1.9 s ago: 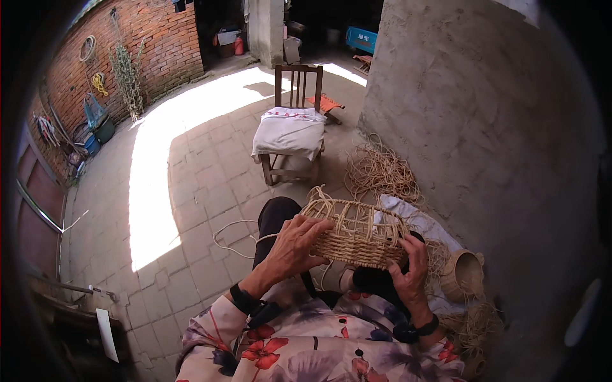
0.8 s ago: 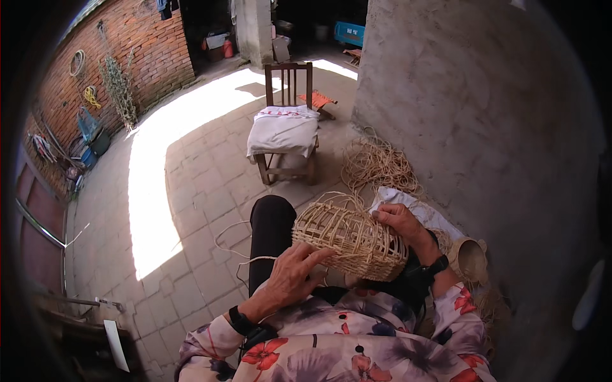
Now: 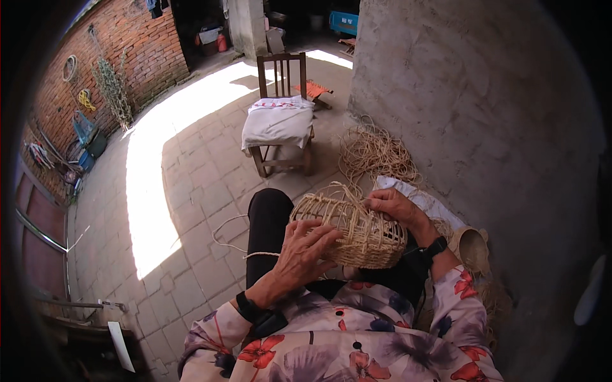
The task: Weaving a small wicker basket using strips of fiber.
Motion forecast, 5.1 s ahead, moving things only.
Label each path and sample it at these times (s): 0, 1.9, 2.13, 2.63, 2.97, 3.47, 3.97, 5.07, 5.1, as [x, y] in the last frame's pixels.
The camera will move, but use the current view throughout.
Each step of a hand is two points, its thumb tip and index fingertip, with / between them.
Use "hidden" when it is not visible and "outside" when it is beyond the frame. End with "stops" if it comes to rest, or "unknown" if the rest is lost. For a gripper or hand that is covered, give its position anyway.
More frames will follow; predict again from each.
long fiber weaving strip: [352, 212] [301, 213] [296, 232] [343, 254] [343, 269] [337, 273] [343, 283] [328, 283] [328, 283]
left hand: [330, 263]/[340, 234] [252, 201]/[262, 194] [269, 204]/[276, 190] [341, 300]/[347, 295] [265, 283]/[270, 283] [327, 269]/[327, 254] [334, 226]/[347, 211] [347, 214]/[367, 212] [347, 214]/[367, 211]
right hand: [367, 202]/[368, 211] [350, 225]/[353, 179] [348, 271]/[321, 270] [386, 216]/[368, 226] [429, 201]/[414, 200] [351, 265]/[347, 256] [375, 240]/[379, 238] [366, 236]/[370, 234] [366, 236]/[370, 234]

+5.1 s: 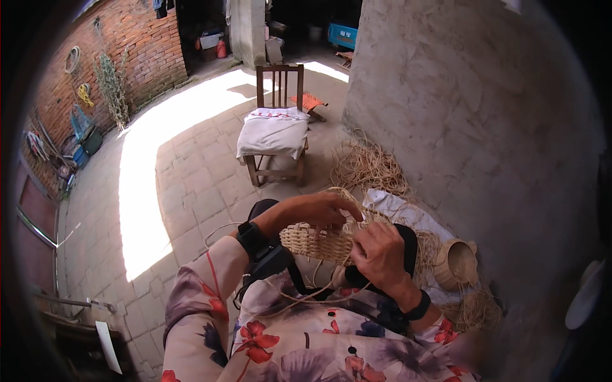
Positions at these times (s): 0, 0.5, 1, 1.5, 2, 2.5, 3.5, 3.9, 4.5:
long fiber weaving strip: [320, 288] [299, 302] [325, 299] [329, 295] [331, 295] stops
left hand: [339, 223]/[358, 221] [344, 228]/[360, 224] [319, 221]/[327, 226] [315, 241]/[316, 235] [328, 225]/[340, 215] [326, 224]/[344, 214] [334, 225]/[350, 220] [342, 225]/[356, 222] [325, 229]/[328, 240]
right hand: [357, 244]/[361, 242] [335, 241]/[337, 240] [329, 227]/[329, 222] [346, 240]/[347, 234] [350, 240]/[355, 241] [339, 233]/[341, 230] [346, 241]/[348, 236] [332, 240]/[337, 233] [326, 217]/[333, 220]

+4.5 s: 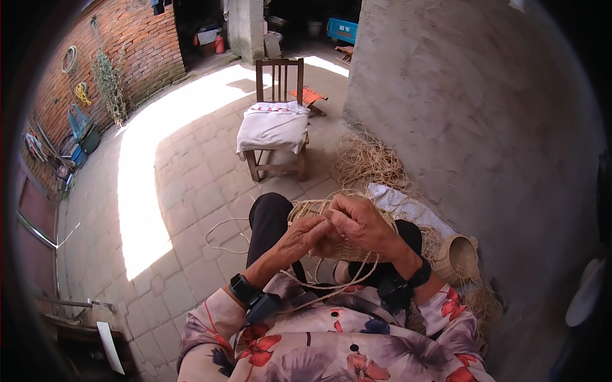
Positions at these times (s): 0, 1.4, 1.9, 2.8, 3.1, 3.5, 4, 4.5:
partly woven wicker basket: [339, 231] [346, 231] [348, 230] [350, 231] [350, 230] [354, 226] [354, 226] [345, 227]
long fiber weaving strip: [337, 286] [317, 230] [266, 232] [341, 220] [330, 232] [346, 223] [410, 244] [350, 238]
left hand: [329, 223]/[333, 235] [257, 224]/[255, 230] [215, 228]/[216, 223] [322, 222]/[313, 213] [285, 235]/[280, 234] [290, 213]/[290, 221] [356, 256]/[352, 254] [314, 258]/[316, 225]
right hand: [331, 212]/[338, 215] [385, 241]/[389, 240] [388, 229]/[389, 222] [383, 206]/[378, 206] [385, 229]/[382, 218] [406, 234]/[390, 250] [356, 263]/[356, 235] [379, 253]/[370, 257]

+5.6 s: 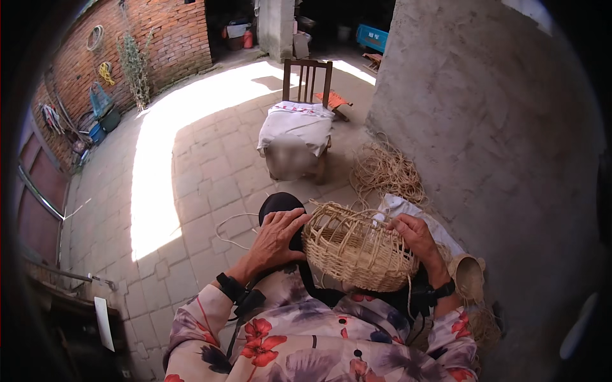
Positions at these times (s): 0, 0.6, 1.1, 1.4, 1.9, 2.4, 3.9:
partly woven wicker basket: [359, 248] [365, 247] [368, 252] [367, 262] [360, 261] [362, 263] [364, 251]
long fiber weaving strip: [392, 234] [386, 224] [383, 242] [387, 254] [386, 248] [387, 240] [365, 204]
left hand: [302, 257]/[308, 214] [307, 259]/[314, 227] [302, 198]/[306, 198] [305, 200]/[315, 199] [284, 212]/[293, 217] [282, 234]/[288, 227] [323, 249]/[332, 237]
right hand: [394, 221]/[390, 230] [395, 219]/[390, 228] [401, 256]/[399, 257] [407, 274]/[407, 270] [404, 265]/[401, 264] [410, 261]/[405, 260] [377, 214]/[374, 220]

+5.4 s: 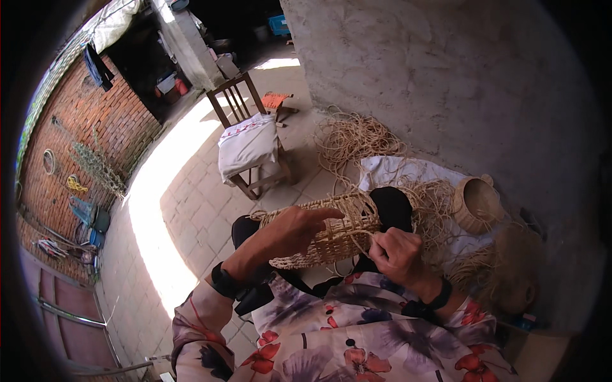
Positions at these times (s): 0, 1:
right hand: [377, 238]/[384, 248] [362, 239]/[366, 238]

